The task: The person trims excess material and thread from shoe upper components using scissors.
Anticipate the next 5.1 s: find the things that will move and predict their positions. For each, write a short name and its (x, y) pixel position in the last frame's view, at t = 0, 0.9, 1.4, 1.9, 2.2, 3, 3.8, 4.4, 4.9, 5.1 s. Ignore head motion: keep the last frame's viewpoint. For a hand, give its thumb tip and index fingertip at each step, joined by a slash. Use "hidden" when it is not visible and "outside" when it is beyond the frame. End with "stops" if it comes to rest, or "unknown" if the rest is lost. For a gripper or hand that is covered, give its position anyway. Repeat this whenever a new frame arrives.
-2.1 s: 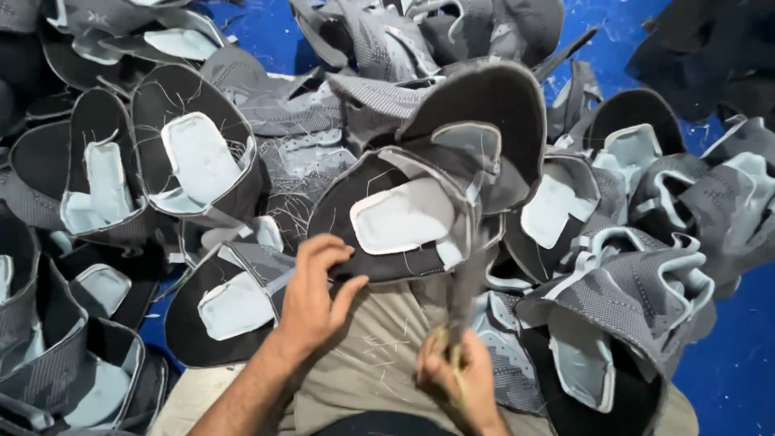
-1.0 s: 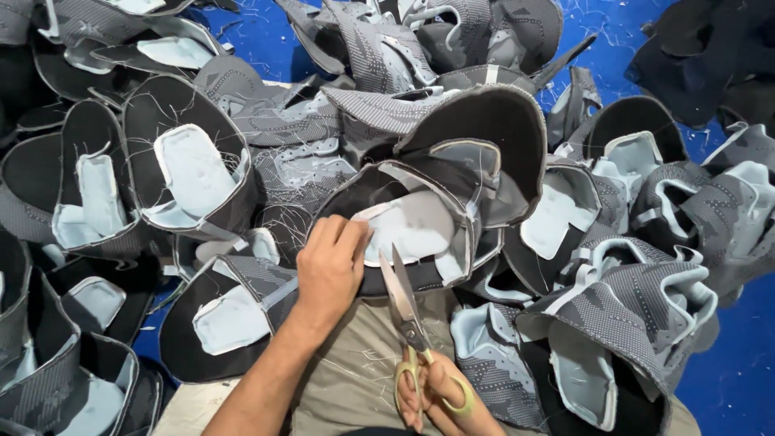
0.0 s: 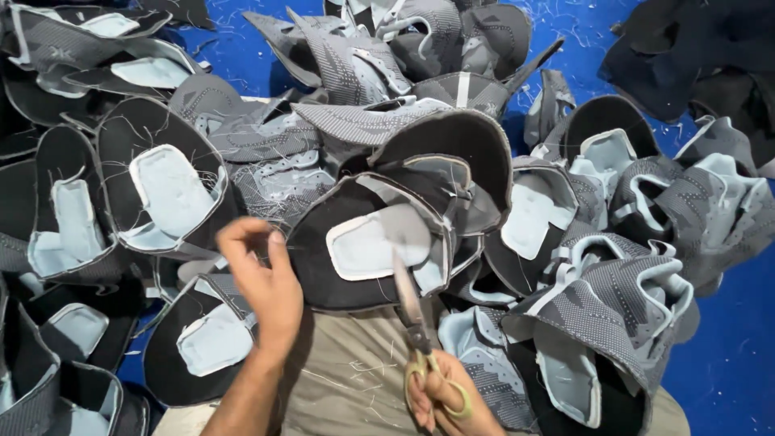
scissors with yellowish handles: (419, 337) (427, 326) (417, 325) (423, 325) (419, 325) (414, 325) (417, 339) (434, 349) (432, 347) (428, 344)
left hand: (291, 235)/(285, 231) (363, 226)/(364, 226) (377, 243)/(381, 226) (378, 247)/(389, 230) (387, 243)/(383, 231) (379, 237)/(375, 229) (376, 237)/(375, 231) (370, 251)/(366, 226) (368, 246)/(365, 225) (370, 233)/(379, 228)
right hand: (430, 375)/(421, 394) (445, 357)/(425, 371) (442, 360)/(419, 376) (449, 349)/(422, 369) (444, 350)/(417, 370) (435, 350)/(415, 370) (452, 368)/(409, 374) (465, 394)/(416, 382) (457, 386)/(416, 375) (445, 379)/(418, 381)

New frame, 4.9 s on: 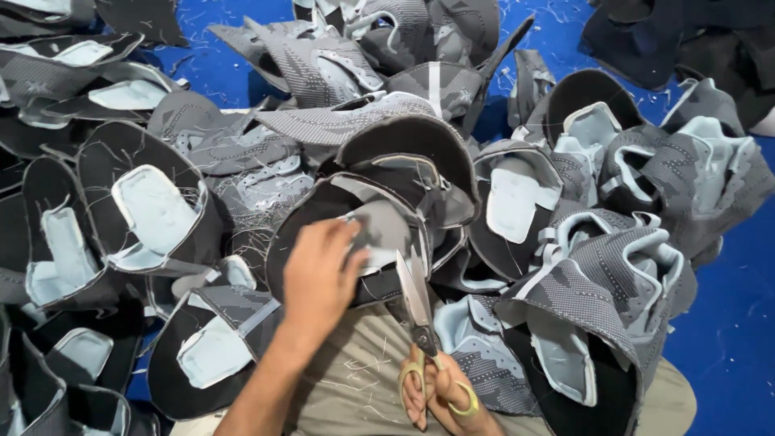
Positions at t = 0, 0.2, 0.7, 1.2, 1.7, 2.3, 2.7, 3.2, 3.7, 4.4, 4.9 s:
scissors with yellowish handles: (424, 339) (420, 337) (423, 330) (422, 314) (430, 349) (424, 340) (395, 341) stops
grey shoe upper with black lining and pale tongue: (348, 240) (352, 237) (357, 236) (347, 235) (352, 232) (370, 240) (357, 235) (350, 236) stops
left hand: (348, 245)/(343, 225) (351, 232)/(359, 226) (315, 242)/(312, 239) (363, 267)/(383, 244) (353, 271)/(356, 268) (347, 237)/(328, 235) (352, 260)/(327, 260) (356, 262)/(338, 261) (359, 262)/(341, 263) stops
right hand: (449, 377)/(411, 368) (436, 370)/(413, 374) (435, 364)/(419, 373) (425, 347)/(417, 352) (474, 368)/(440, 395) (419, 378)/(410, 358) (389, 382)/(384, 369) (387, 370)/(380, 386) (393, 368)/(388, 380) (382, 376)/(386, 377) (381, 372)/(382, 371)

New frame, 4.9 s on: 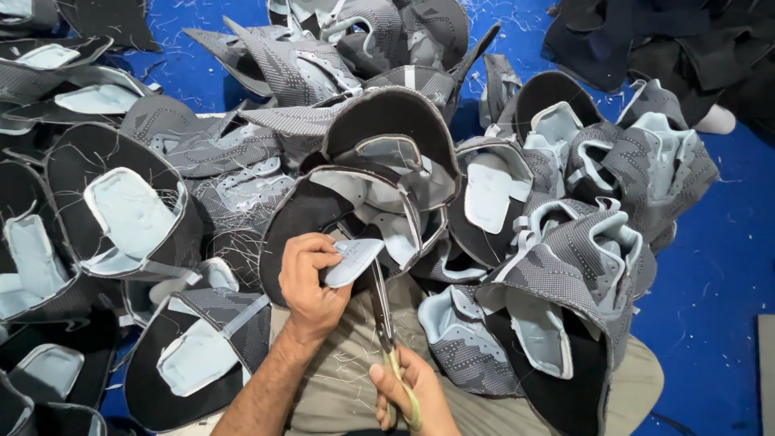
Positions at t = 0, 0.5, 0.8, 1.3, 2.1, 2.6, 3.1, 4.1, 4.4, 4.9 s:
scissors with yellowish handles: (386, 338) (387, 342) (389, 339) (386, 335) (384, 333) (404, 318) (400, 277) (421, 359) (430, 344) (435, 347)
grey shoe upper with black lining and pale tongue: (340, 234) (341, 233) (341, 234) (341, 233) (341, 232) (343, 233) (344, 243) (358, 240) stops
left hand: (355, 257)/(333, 258) (353, 257)/(334, 256) (352, 257)/(333, 255) (353, 254)/(333, 254) (353, 255)/(332, 253) (337, 250)/(315, 246) (322, 296)/(329, 278) (336, 318)/(342, 304) (337, 319)/(343, 305) (333, 324)/(337, 307)
right hand: (374, 368)/(375, 368) (380, 368)/(374, 373) (375, 370)/(380, 378) (378, 360)/(379, 372) (373, 358)/(379, 368) (379, 351)/(387, 360) (379, 301)/(397, 305) (407, 404)/(442, 361) (429, 377)/(464, 352) (423, 382)/(459, 359)

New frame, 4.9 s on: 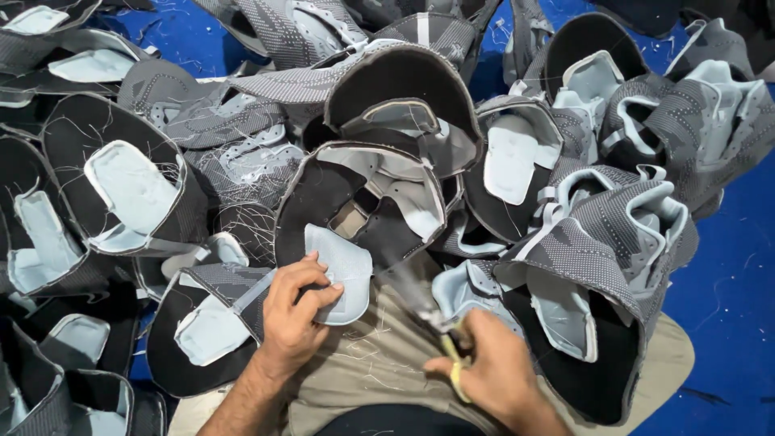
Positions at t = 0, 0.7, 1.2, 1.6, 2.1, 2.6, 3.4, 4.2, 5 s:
scissors with yellowish handles: (442, 327) (415, 342) (406, 337) (431, 351) (419, 352) (436, 343) (392, 293) (388, 291) (367, 292)
grey shoe upper with black lining and pale tongue: (358, 214) (350, 207) (350, 203) (344, 206) (348, 205) (350, 215) (345, 231) (341, 235) (347, 236)
left hand: (335, 303)/(337, 287) (341, 271)/(333, 268) (326, 269)/(325, 264) (342, 288)/(329, 277) (336, 277)/(331, 275) (241, 243)/(227, 231) (302, 181)/(289, 171) (295, 188)/(280, 176) (283, 177)/(285, 176)
right hand: (428, 362)/(467, 339) (407, 382)/(411, 364) (439, 361)/(422, 382) (463, 389)/(434, 389) (444, 388)/(429, 390) (445, 388)/(427, 370) (379, 326)/(381, 323) (374, 323)/(381, 323) (391, 326)/(362, 322)

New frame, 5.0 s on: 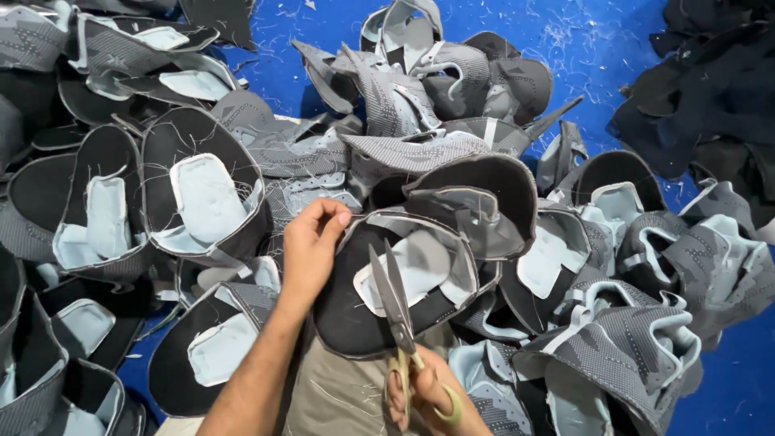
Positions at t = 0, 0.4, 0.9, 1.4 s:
scissors with yellowish handles: (403, 338) (395, 307) (394, 331) (408, 356)
left hand: (349, 218)/(349, 218) (327, 213)/(327, 217) (330, 228)/(326, 230) (334, 266)/(325, 239)
right hand: (426, 374)/(389, 367) (402, 342)/(389, 349) (406, 365)/(387, 368) (419, 409)/(389, 383)

